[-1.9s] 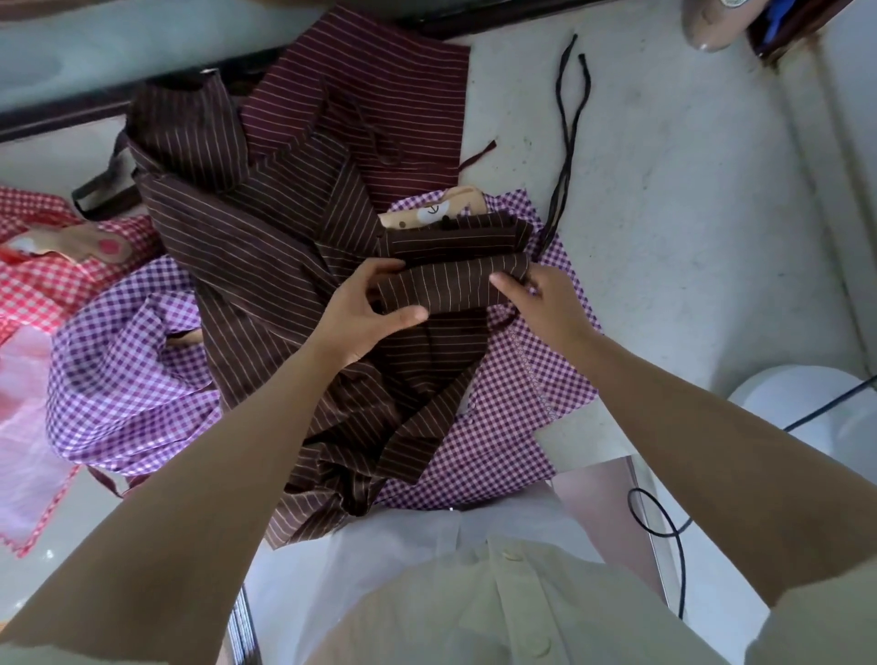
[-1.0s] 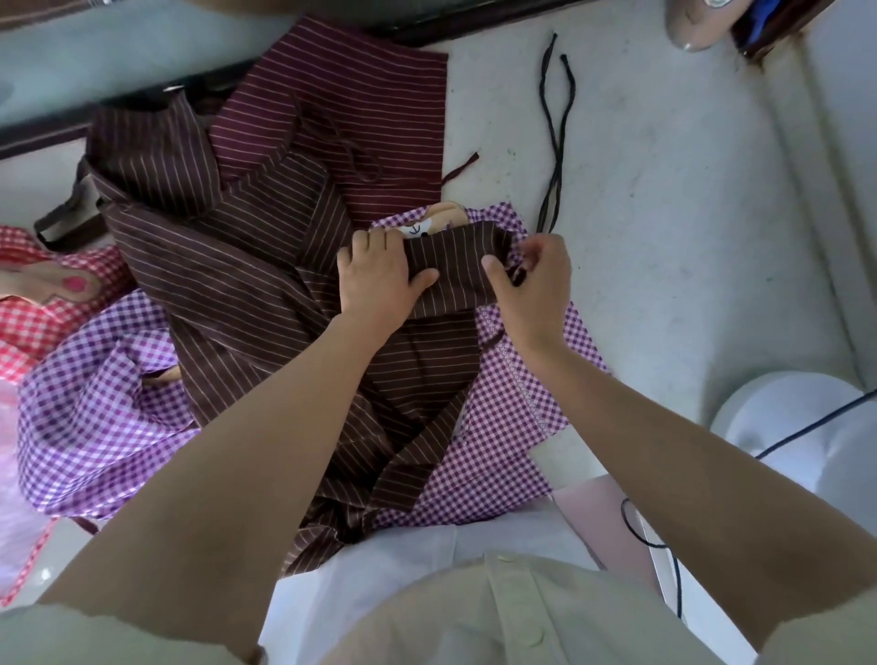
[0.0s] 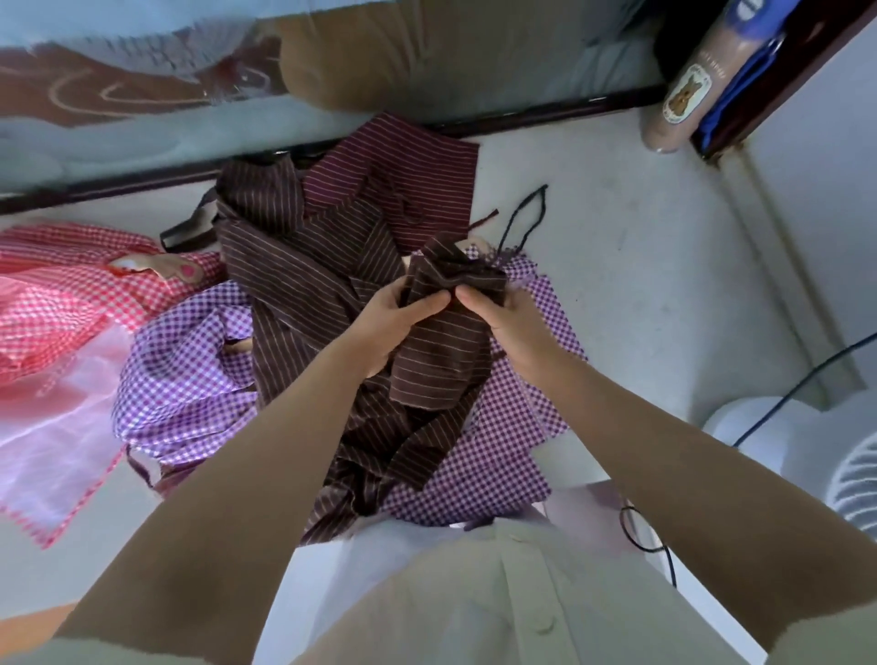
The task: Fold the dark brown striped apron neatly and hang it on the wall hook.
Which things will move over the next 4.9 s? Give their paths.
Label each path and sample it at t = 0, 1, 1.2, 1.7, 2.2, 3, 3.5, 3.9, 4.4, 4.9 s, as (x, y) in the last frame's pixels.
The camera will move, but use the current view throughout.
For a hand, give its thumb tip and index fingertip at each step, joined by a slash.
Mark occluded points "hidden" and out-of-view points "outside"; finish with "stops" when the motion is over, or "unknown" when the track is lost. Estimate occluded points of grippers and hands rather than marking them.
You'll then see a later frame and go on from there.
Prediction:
dark brown striped apron: (445, 326) (404, 370) (432, 368) (448, 353) (457, 363) (476, 337) (469, 411) (468, 412) (446, 379) (415, 331)
left hand: (448, 299)/(449, 289) (393, 329)/(378, 312) (352, 301)/(382, 298) (378, 301)/(397, 305) (400, 295)/(427, 299) (431, 357)/(439, 356) (468, 395)/(445, 380) (464, 400)/(431, 382) (445, 366)/(408, 365) (389, 306)/(371, 340)
right hand: (457, 289)/(456, 283) (417, 316)/(405, 315) (435, 327)/(420, 315) (448, 316)/(436, 304) (458, 315)/(434, 335) (470, 295)/(464, 298) (453, 389)/(435, 389) (453, 404)/(425, 380) (439, 325)/(435, 326) (427, 320)/(436, 343)

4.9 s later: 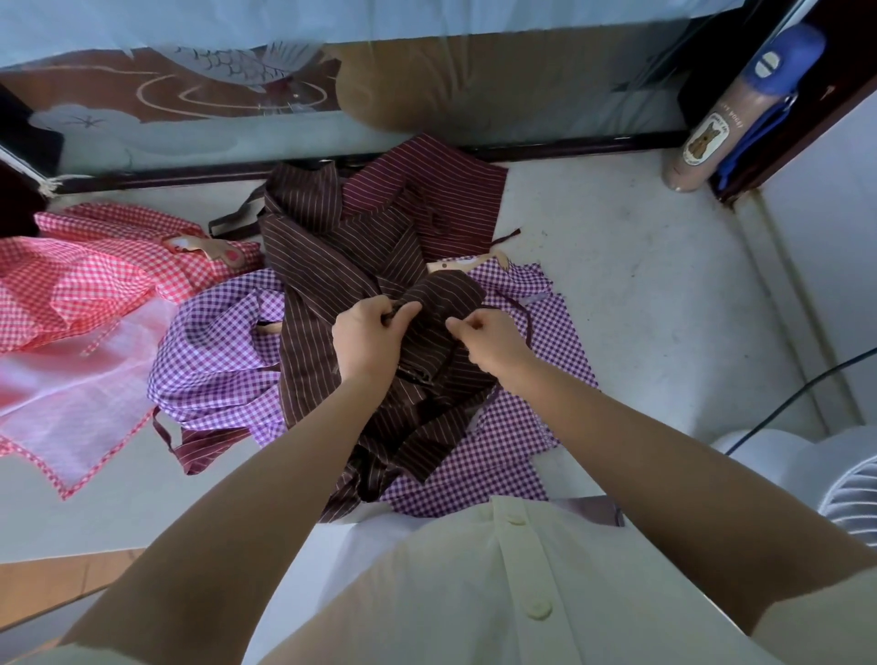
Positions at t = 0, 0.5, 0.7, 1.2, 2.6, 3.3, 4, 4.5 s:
dark brown striped apron: (434, 326) (453, 323) (444, 336) (445, 325) (447, 363) (454, 363) stops
left hand: (413, 301)/(392, 330) (425, 311)/(413, 333) (417, 304)/(408, 320) (400, 323)/(398, 324) (425, 352)/(418, 340) (453, 332)/(462, 347) (461, 344)/(463, 344) (441, 344)/(444, 332)
right hand: (446, 318)/(452, 339) (456, 321)/(457, 329) (456, 340)/(450, 334) (480, 322)/(447, 320) (460, 355)/(440, 350) (466, 360)/(454, 339) (461, 325)/(461, 345) (463, 348)/(465, 337)

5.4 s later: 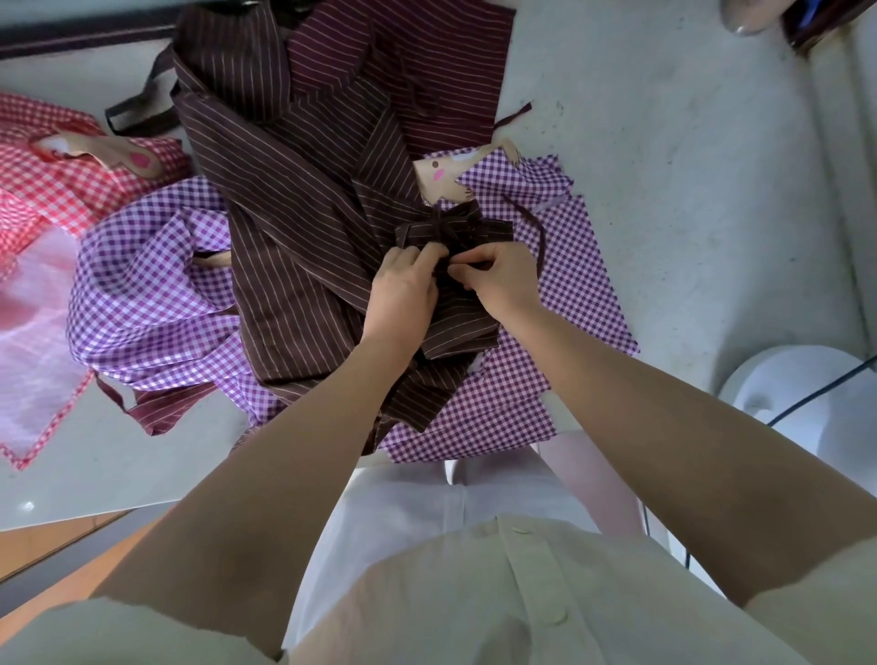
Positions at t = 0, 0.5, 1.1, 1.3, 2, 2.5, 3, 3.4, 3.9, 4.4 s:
left hand: (421, 279)/(438, 251) (439, 280)/(438, 268) (425, 270)/(438, 285) (430, 257)/(442, 278) (440, 266)/(442, 277) (444, 264)/(448, 283) (423, 270)/(439, 282) (443, 280)/(441, 275) (434, 284)/(445, 284) (439, 272)/(438, 283)
right hand: (449, 265)/(450, 258) (453, 268)/(449, 262) (461, 268)/(454, 256) (458, 266)/(458, 254) (445, 255)/(449, 251) (459, 275)/(442, 252) (477, 264)/(476, 269) (464, 276)/(463, 266) (459, 263)/(462, 267) (451, 279)/(453, 276)

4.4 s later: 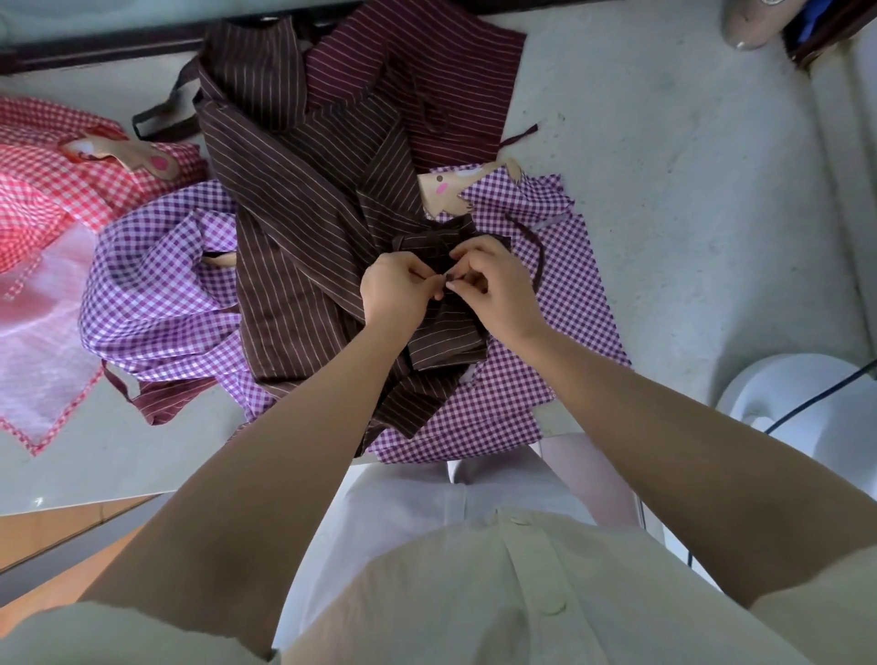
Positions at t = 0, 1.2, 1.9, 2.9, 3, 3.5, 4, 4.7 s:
dark brown striped apron: (444, 304) (440, 302) (443, 301) (444, 269) (457, 258) (474, 204) (649, 187) hidden
left hand: (439, 274)/(437, 284) (421, 281)/(420, 272) (434, 290)/(425, 289) (433, 252)/(422, 255) (465, 220)/(436, 231) (459, 130)/(428, 170) outside/(657, 47) unknown
right hand: (450, 281)/(453, 278) (438, 281)/(434, 275) (447, 279)/(437, 275) (449, 276)/(472, 262) (443, 273)/(471, 250) (496, 205)/(502, 195) (788, 65)/(700, 105) unknown

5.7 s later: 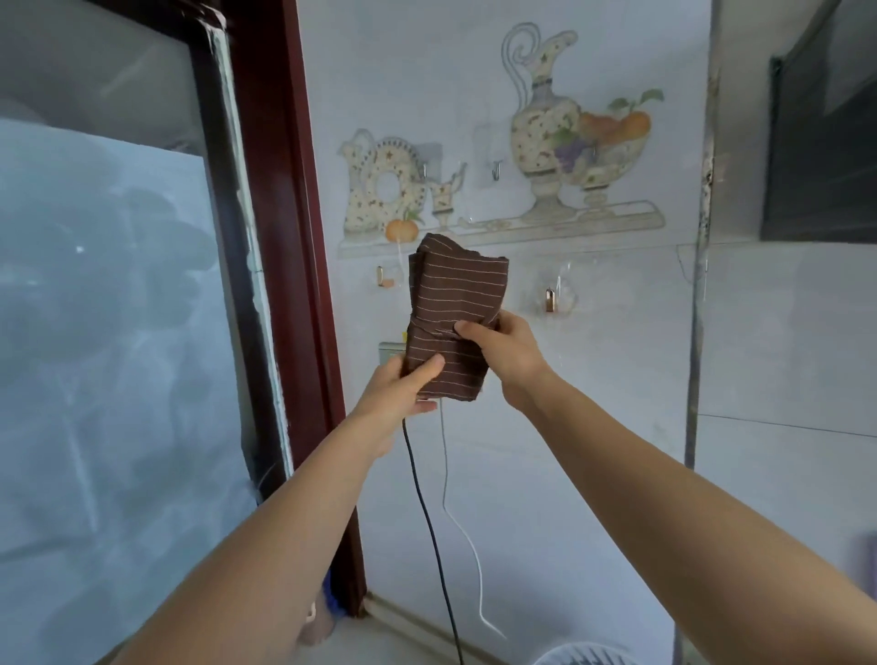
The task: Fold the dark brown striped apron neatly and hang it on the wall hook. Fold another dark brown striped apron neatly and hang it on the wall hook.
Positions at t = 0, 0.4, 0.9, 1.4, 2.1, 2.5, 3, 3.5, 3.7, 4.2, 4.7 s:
dark brown striped apron: (454, 319) (421, 259) (415, 156) (403, 170) (406, 180) (410, 179) (411, 186) hidden hidden hidden hidden
left hand: (439, 354)/(436, 356) (397, 284)/(390, 292) (389, 187)/(383, 193) (385, 201)/(381, 203) (387, 213)/(381, 209) (393, 213)/(371, 187) (369, 271)/(380, 275) outside outside unknown
right hand: (457, 325)/(459, 315) (428, 266)/(429, 255) (420, 154)/(424, 158) (409, 155)/(426, 171) (412, 171)/(431, 189) (418, 191)/(436, 198) (401, 280)/(391, 293) outside outside outside outside

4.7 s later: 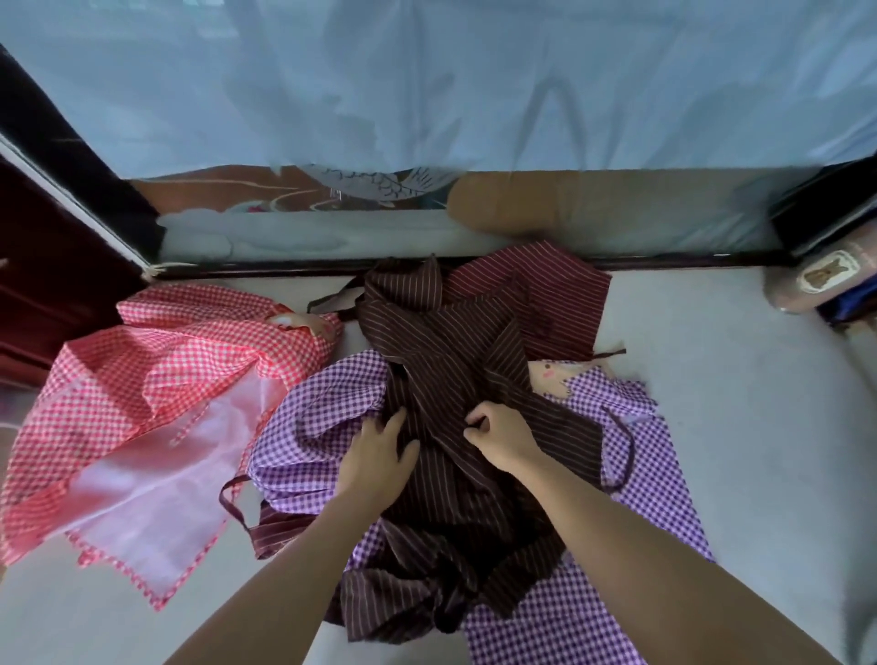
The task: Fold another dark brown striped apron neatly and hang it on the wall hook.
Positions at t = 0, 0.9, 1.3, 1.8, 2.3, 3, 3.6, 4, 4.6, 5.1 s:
dark brown striped apron: (452, 452) (456, 471) (496, 489) (503, 506) (508, 508) (490, 497) (477, 497) (453, 527) outside outside
left hand: (417, 435)/(400, 402) (404, 400)/(389, 383) (439, 411)/(415, 399) (517, 463)/(520, 465) (531, 413)/(512, 410) (441, 402)/(454, 399) (404, 516)/(402, 477) outside/(386, 647) outside outside
right hand: (467, 425)/(467, 417) (440, 347)/(440, 347) (579, 445)/(573, 449) (605, 389)/(597, 397) (596, 404)/(591, 392) (529, 404)/(522, 413) (487, 416)/(479, 417) (496, 627)/(492, 644) outside outside

